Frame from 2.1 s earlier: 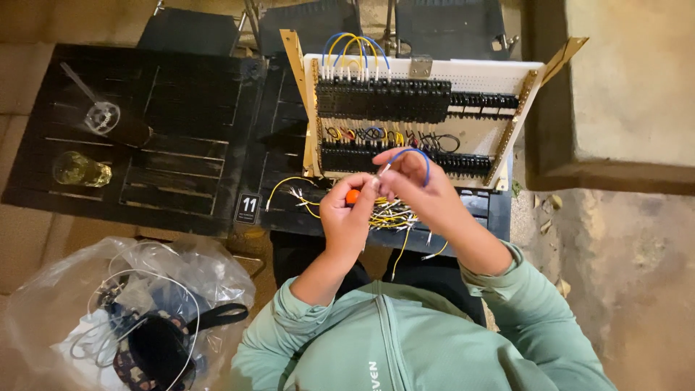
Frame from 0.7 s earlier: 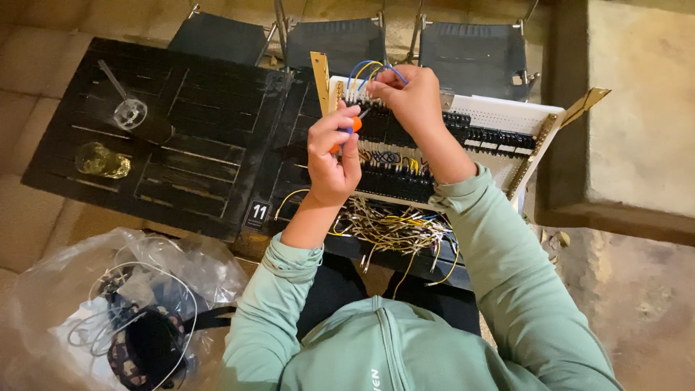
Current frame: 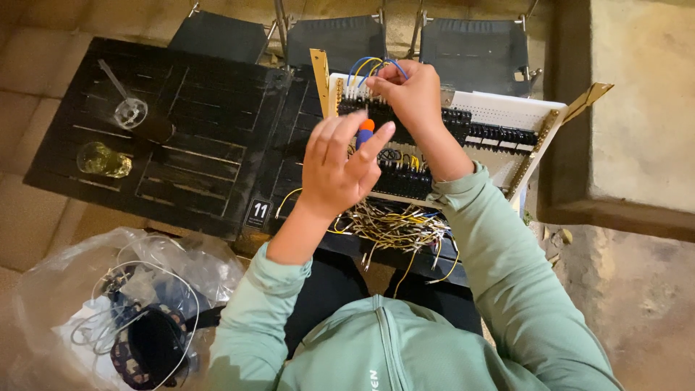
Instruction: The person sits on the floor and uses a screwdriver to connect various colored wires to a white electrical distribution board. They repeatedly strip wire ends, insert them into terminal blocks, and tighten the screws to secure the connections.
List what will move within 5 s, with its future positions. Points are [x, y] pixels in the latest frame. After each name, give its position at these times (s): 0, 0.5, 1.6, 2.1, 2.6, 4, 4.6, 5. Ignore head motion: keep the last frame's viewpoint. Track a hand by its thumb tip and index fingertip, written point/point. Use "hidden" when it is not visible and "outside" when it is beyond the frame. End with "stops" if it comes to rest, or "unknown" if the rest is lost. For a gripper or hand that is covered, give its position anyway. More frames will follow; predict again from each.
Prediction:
blue jumper wire: [393, 63] [385, 71] [375, 76] [373, 81] [377, 74] [378, 66] [387, 66] [390, 65]
left hand: [368, 151]/[389, 127] [361, 151]/[357, 127] [362, 151]/[353, 128] [366, 147]/[349, 122] [360, 139]/[349, 117] [376, 136]/[351, 91] [375, 151]/[364, 125] [377, 148]/[369, 128]
right hand: [368, 79]/[380, 86] [368, 83]/[376, 85] [364, 85]/[372, 87] [364, 87]/[370, 86] [363, 90]/[374, 93] [363, 91]/[374, 88] [397, 78]/[400, 87] [402, 91]/[402, 94]

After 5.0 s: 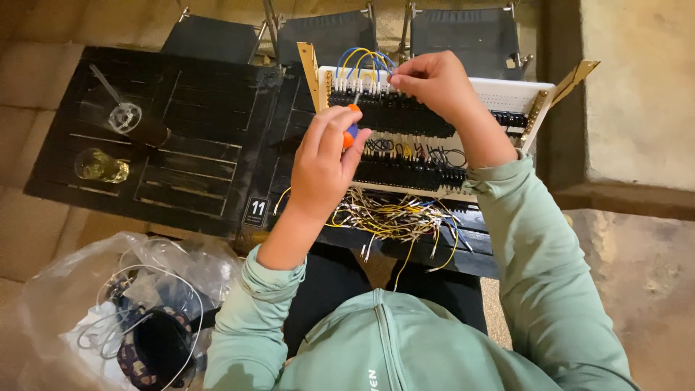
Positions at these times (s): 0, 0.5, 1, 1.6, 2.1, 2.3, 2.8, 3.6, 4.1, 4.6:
orange and blue screwdriver: [352, 125] [376, 117] [384, 118] [389, 121] [391, 126] [390, 126] [388, 128] [387, 117] [394, 126] [400, 127]
left hand: [367, 134]/[358, 115] [385, 134]/[377, 114] [393, 135]/[388, 116] [398, 139]/[393, 123] [403, 137]/[392, 121] [404, 141]/[387, 119] [399, 132]/[386, 109] [396, 134]/[400, 117] [391, 150]/[408, 147] [402, 146]/[417, 150]
right hand: [391, 79]/[392, 82] [393, 75]/[393, 77] [393, 77]/[393, 79] [392, 79]/[392, 76] [394, 76]/[393, 74] [396, 74]/[396, 72] [395, 79]/[391, 77] [392, 81]/[394, 79] [392, 81]/[400, 79] [396, 81]/[392, 59]

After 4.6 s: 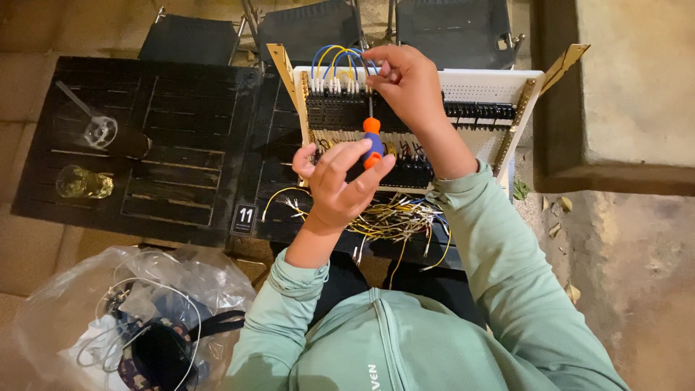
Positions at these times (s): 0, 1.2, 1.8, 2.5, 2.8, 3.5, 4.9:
orange and blue screwdriver: [371, 134] [364, 128] [363, 124] [366, 126] [367, 129] [296, 218] [338, 199]
left hand: [376, 153]/[390, 158] [381, 157]/[378, 142] [372, 137]/[376, 133] [370, 146]/[364, 126] [369, 141]/[390, 133] [308, 217]/[302, 195] [347, 187]/[342, 177]
right hand: [371, 79]/[364, 56] [371, 78]/[361, 55] [371, 79]/[361, 54] [371, 78]/[362, 57] [383, 76]/[372, 55] [375, 201]/[377, 203] [387, 177]/[379, 175]

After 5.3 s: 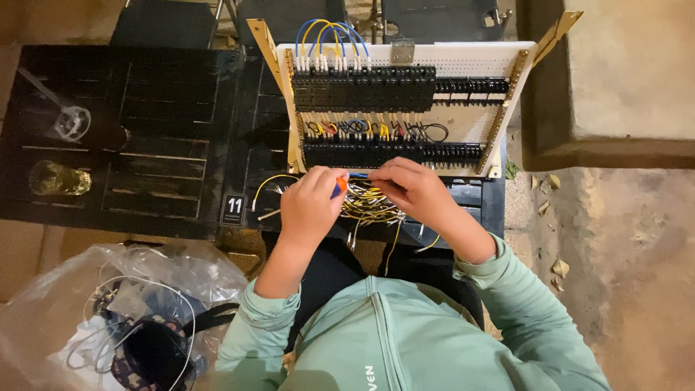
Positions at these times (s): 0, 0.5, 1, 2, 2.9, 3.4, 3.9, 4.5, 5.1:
orange and blue screwdriver: [339, 187] [305, 182] [373, 215] [343, 160] [356, 195] [368, 220] [328, 182] [343, 191] [369, 190]
blue jumper wire: [359, 176] [372, 157] [420, 154] [398, 129] [439, 164] [456, 140] [425, 109] [430, 124] [420, 102]
left hand: [345, 181]/[341, 175] [322, 168]/[322, 165] [396, 208]/[395, 200] [362, 146]/[364, 137] [384, 190]/[376, 175] [392, 202]/[390, 194] [345, 143]/[349, 131] [379, 183]/[377, 165] [410, 187]/[388, 192]
right hand: [377, 181]/[370, 176] [424, 167]/[421, 156] [413, 162]/[402, 140] [391, 189]/[392, 174] [467, 177]/[396, 149] [400, 195]/[396, 191] [435, 188]/[433, 201] [462, 175]/[454, 179] [447, 129]/[444, 129]

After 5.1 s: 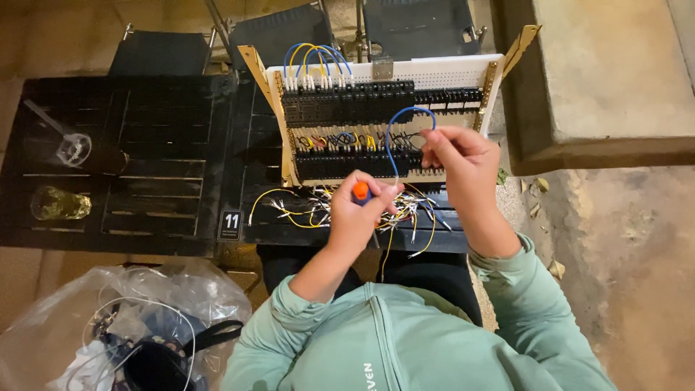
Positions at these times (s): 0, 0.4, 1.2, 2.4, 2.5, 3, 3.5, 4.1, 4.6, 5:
orange and blue screwdriver: [361, 194] [354, 168] [355, 177] [329, 151] [324, 137] [336, 109] [361, 107] [354, 119] stops
blue jumper wire: [403, 111] [417, 105] [392, 89] [401, 30] [385, 26] [382, 34] [383, 40] [383, 40] [376, 48] [378, 35]
left hand: [399, 189]/[379, 196] [393, 157]/[373, 168] [393, 163]/[372, 177] [333, 136]/[331, 118] [343, 136]/[338, 114] [349, 124]/[327, 102] [364, 129]/[375, 100] [367, 127]/[347, 107] [354, 137]/[342, 98] [353, 127]/[346, 98]
right hand: [430, 133]/[427, 134] [413, 162]/[409, 164] [418, 117]/[411, 121] [374, 68]/[375, 70] [364, 65]/[366, 65] [363, 69]/[362, 64] [363, 70]/[365, 67] [372, 66]/[364, 60] [364, 72]/[362, 69] [362, 73]/[365, 60]

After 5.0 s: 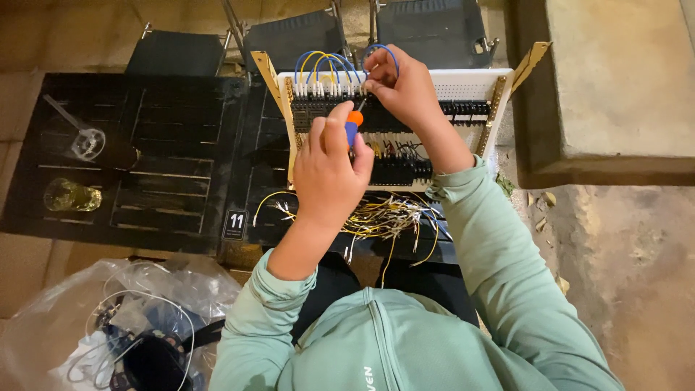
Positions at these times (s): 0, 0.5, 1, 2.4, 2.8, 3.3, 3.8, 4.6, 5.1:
orange and blue screwdriver: [353, 125] [357, 123] hidden [361, 125] [390, 130] [414, 122] [416, 125] [426, 124] [431, 140]
blue jumper wire: [384, 47] [383, 46] [383, 46] [393, 52] [404, 63] [402, 41] [399, 57] [404, 43] [399, 38]
left hand: [354, 137]/[348, 109] [386, 131]/[350, 96] [372, 132]/[389, 101] [371, 130]/[371, 96] [403, 146]/[391, 125] [422, 139]/[416, 121] [413, 151]/[424, 139] [453, 144]/[446, 111] [452, 154]/[449, 133]
right hand: [367, 84]/[370, 70] [368, 83]/[370, 72] [367, 84]/[369, 72] [387, 85]/[404, 90] [435, 91]/[420, 86] [421, 80]/[423, 80] [424, 90]/[426, 88] [424, 83]/[427, 84] [420, 80]/[422, 80]

